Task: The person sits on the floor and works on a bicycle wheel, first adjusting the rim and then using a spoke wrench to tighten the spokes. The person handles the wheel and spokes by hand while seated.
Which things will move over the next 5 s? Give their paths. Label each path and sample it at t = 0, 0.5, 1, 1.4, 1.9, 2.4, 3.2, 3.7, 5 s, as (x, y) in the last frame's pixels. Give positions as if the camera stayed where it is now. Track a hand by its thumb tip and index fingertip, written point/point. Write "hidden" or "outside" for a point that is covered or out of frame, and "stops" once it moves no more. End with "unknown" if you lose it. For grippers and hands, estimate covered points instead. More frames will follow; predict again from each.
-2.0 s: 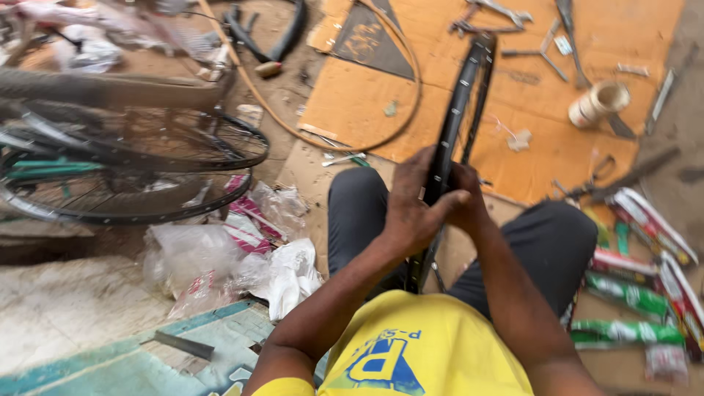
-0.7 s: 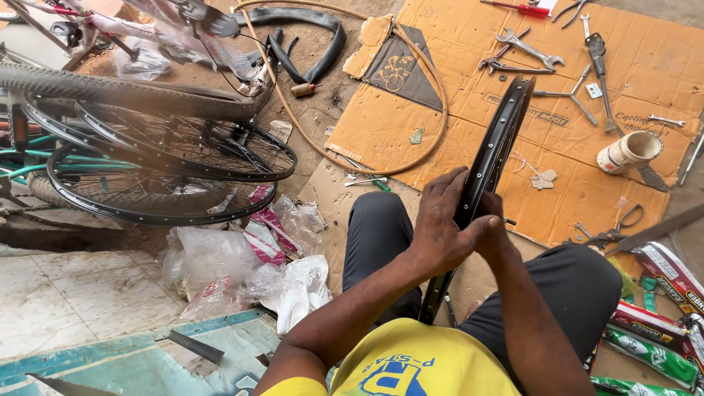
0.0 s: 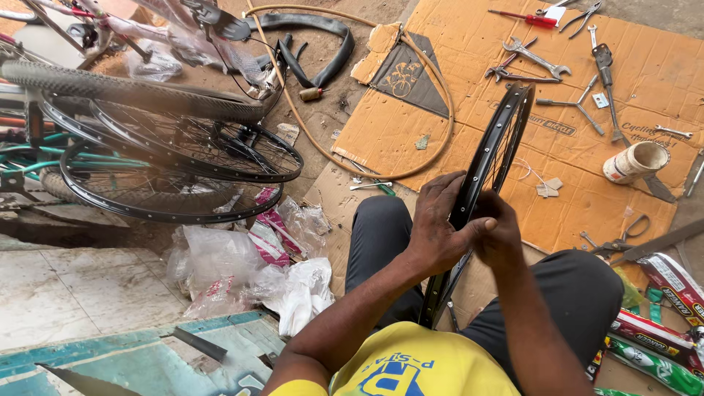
black spoked bicycle wheel: (477, 205) (480, 196) (476, 200) (478, 196) (480, 201) (480, 204) (489, 206) (492, 207) (490, 183)
small round metal spoke wrench: hidden hidden (490, 193) (491, 201) (492, 213) hidden hidden hidden (500, 195)
left hand: (490, 221)/(467, 175) (495, 220)/(470, 171) (494, 222)/(469, 174) (484, 231)/(456, 180) (500, 228)/(477, 178) (497, 234)/(476, 184) (486, 255)/(465, 205) (506, 240)/(485, 186) (496, 234)/(473, 180)
right hand: (470, 217)/(464, 204) (467, 212)/(464, 199) (485, 208)/(488, 203) (486, 199)/(478, 185) (473, 208)/(486, 199) (485, 228)/(478, 208) (477, 227)/(484, 218) (492, 223)/(476, 199) (487, 208)/(493, 198)

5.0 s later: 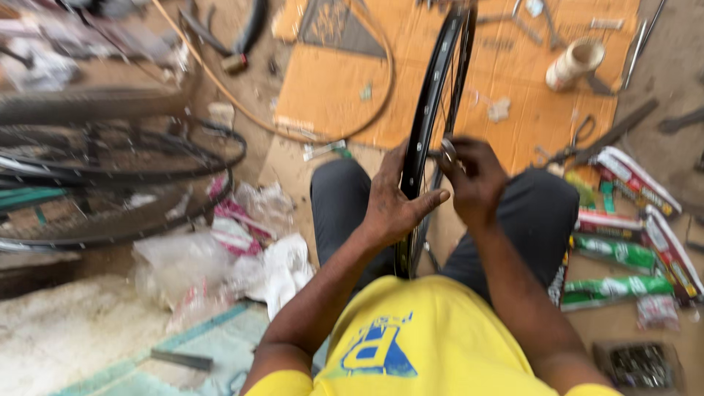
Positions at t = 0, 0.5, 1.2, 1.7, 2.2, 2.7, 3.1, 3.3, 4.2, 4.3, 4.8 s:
black spoked bicycle wheel: (433, 143) (430, 153) (439, 151) (439, 157) (435, 145) (433, 149) (434, 151) (433, 146) (437, 156) stops
right hand: (439, 167)/(442, 156) (440, 153)/(433, 141) (418, 184)/(428, 171) (429, 203)/(424, 190) (425, 182)/(425, 166) (425, 192)/(425, 181) (406, 191)/(401, 172) (432, 181)/(412, 161) (435, 169)/(421, 157) (439, 177)/(421, 159) (416, 179)/(434, 182)

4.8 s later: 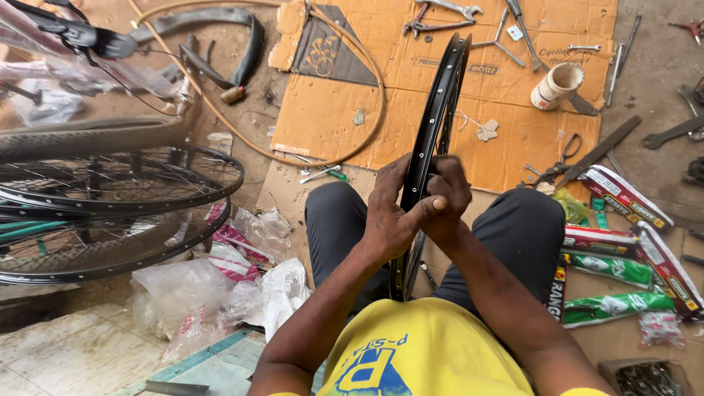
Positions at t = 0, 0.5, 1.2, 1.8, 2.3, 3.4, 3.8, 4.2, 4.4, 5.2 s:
black spoked bicycle wheel: (429, 167) (426, 169) (426, 164) (428, 165) (426, 171) (429, 175) (423, 175) (418, 160) (415, 156) (424, 158)
small round metal spoke wrench: hidden hidden (431, 175) (439, 171) (445, 168) hidden hidden hidden hidden hidden
left hand: (446, 205)/(419, 153) (443, 198)/(418, 150) (437, 219)/(410, 168) (442, 202)/(414, 151) (445, 206)/(414, 154) (449, 194)/(419, 145) (443, 195)/(414, 147) (438, 194)/(408, 143) (439, 199)/(406, 146) (445, 204)/(412, 151)
right hand: (408, 185)/(426, 187) (417, 185)/(422, 164) (431, 192)/(435, 178) (427, 191)/(424, 172) (439, 177)/(442, 166) (413, 183)/(420, 170) (418, 179)/(420, 165) (431, 185)/(424, 170) (432, 178)/(421, 160) (410, 189)/(412, 178)

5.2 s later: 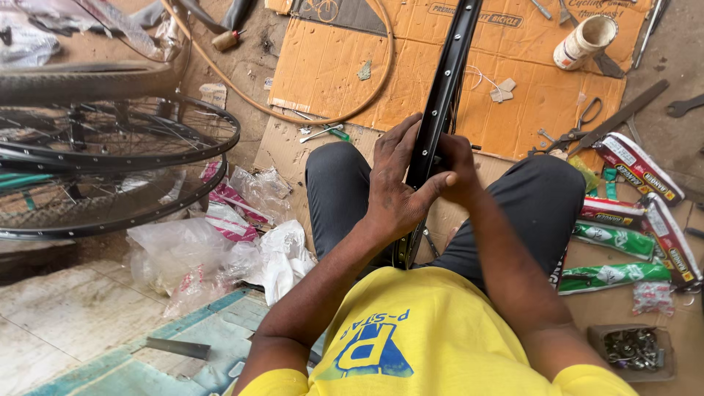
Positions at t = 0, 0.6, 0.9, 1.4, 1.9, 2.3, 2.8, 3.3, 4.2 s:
black spoked bicycle wheel: (436, 128) (429, 135) (428, 149) (430, 153) (430, 147) (424, 148) (427, 141) (427, 128) (433, 127)
left hand: (455, 179)/(423, 119) (438, 185)/(403, 128) (447, 176)/(417, 115) (447, 176)/(415, 118) (449, 171)/(413, 115) (445, 161)/(420, 115) (447, 177)/(414, 117) (449, 172)/(417, 110) (451, 190)/(419, 134)
right hand: (414, 160)/(416, 148) (420, 157)/(420, 143) (421, 159)/(416, 139) (411, 162)/(417, 139) (418, 159)/(420, 141) (427, 156)/(428, 149) (433, 148)/(421, 140) (429, 166)/(434, 150) (440, 168)/(437, 156)

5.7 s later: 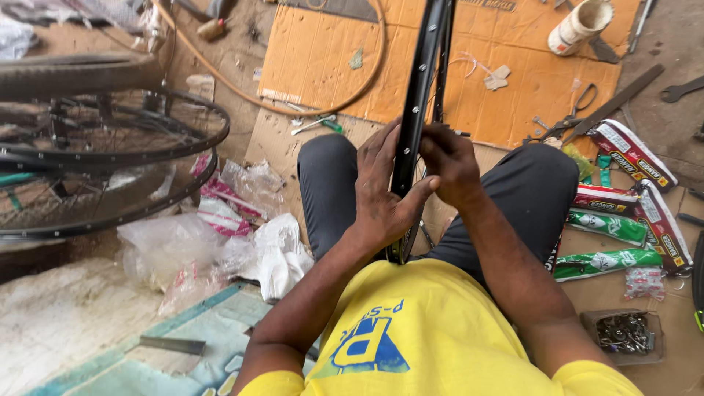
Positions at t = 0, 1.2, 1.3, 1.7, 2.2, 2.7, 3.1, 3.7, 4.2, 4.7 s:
black spoked bicycle wheel: (421, 121) (429, 123) (429, 131) (432, 126) (427, 123) (432, 128) (437, 127) (441, 127) (434, 125) (433, 123)
left hand: (436, 183)/(399, 128) (446, 191)/(413, 134) (449, 182)/(415, 124) (453, 178)/(421, 121) (454, 179)/(419, 114) (455, 177)/(419, 115) (462, 190)/(427, 125) (463, 195)/(431, 130) (457, 172)/(427, 110) (458, 177)/(415, 109)
right hand: (422, 147)/(413, 135) (434, 157)/(428, 144) (435, 152)/(420, 139) (415, 160)/(432, 152) (434, 169)/(425, 145) (422, 154)/(436, 151) (432, 178)/(428, 152) (426, 168)/(439, 161) (434, 150)/(440, 137) (434, 141)/(425, 120)

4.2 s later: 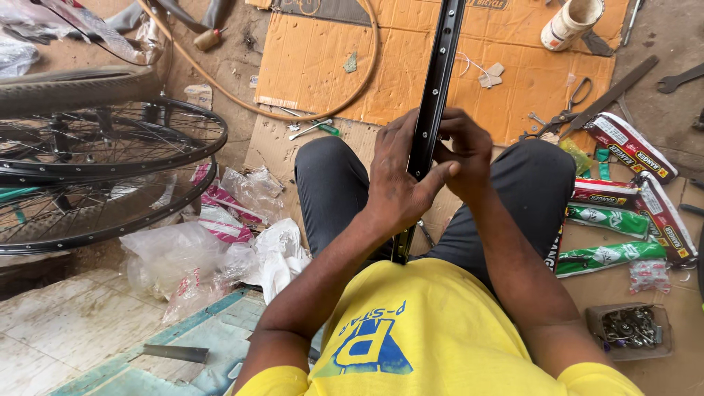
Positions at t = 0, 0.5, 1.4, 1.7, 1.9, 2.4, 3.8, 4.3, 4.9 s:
black spoked bicycle wheel: (429, 121) (428, 119) (418, 126) (411, 121) (415, 121) (414, 122) (428, 120) stops
small round metal spoke wrench: hidden hidden hidden (444, 120) (435, 128) (422, 126) hidden hidden hidden
left hand: (453, 167)/(421, 106) (455, 173)/(410, 106) (439, 163)/(399, 109) (429, 178)/(391, 128) (434, 187)/(397, 137) (434, 150)/(393, 97) (454, 171)/(414, 113) (452, 172)/(412, 114) (455, 176)/(417, 118)
right hand: (431, 147)/(436, 133) (430, 137)/(421, 116) (402, 144)/(404, 135) (429, 135)/(439, 126) (422, 130)/(425, 115) (423, 122)/(412, 110) (422, 157)/(419, 133) (418, 141)/(425, 138) (427, 156)/(424, 128)

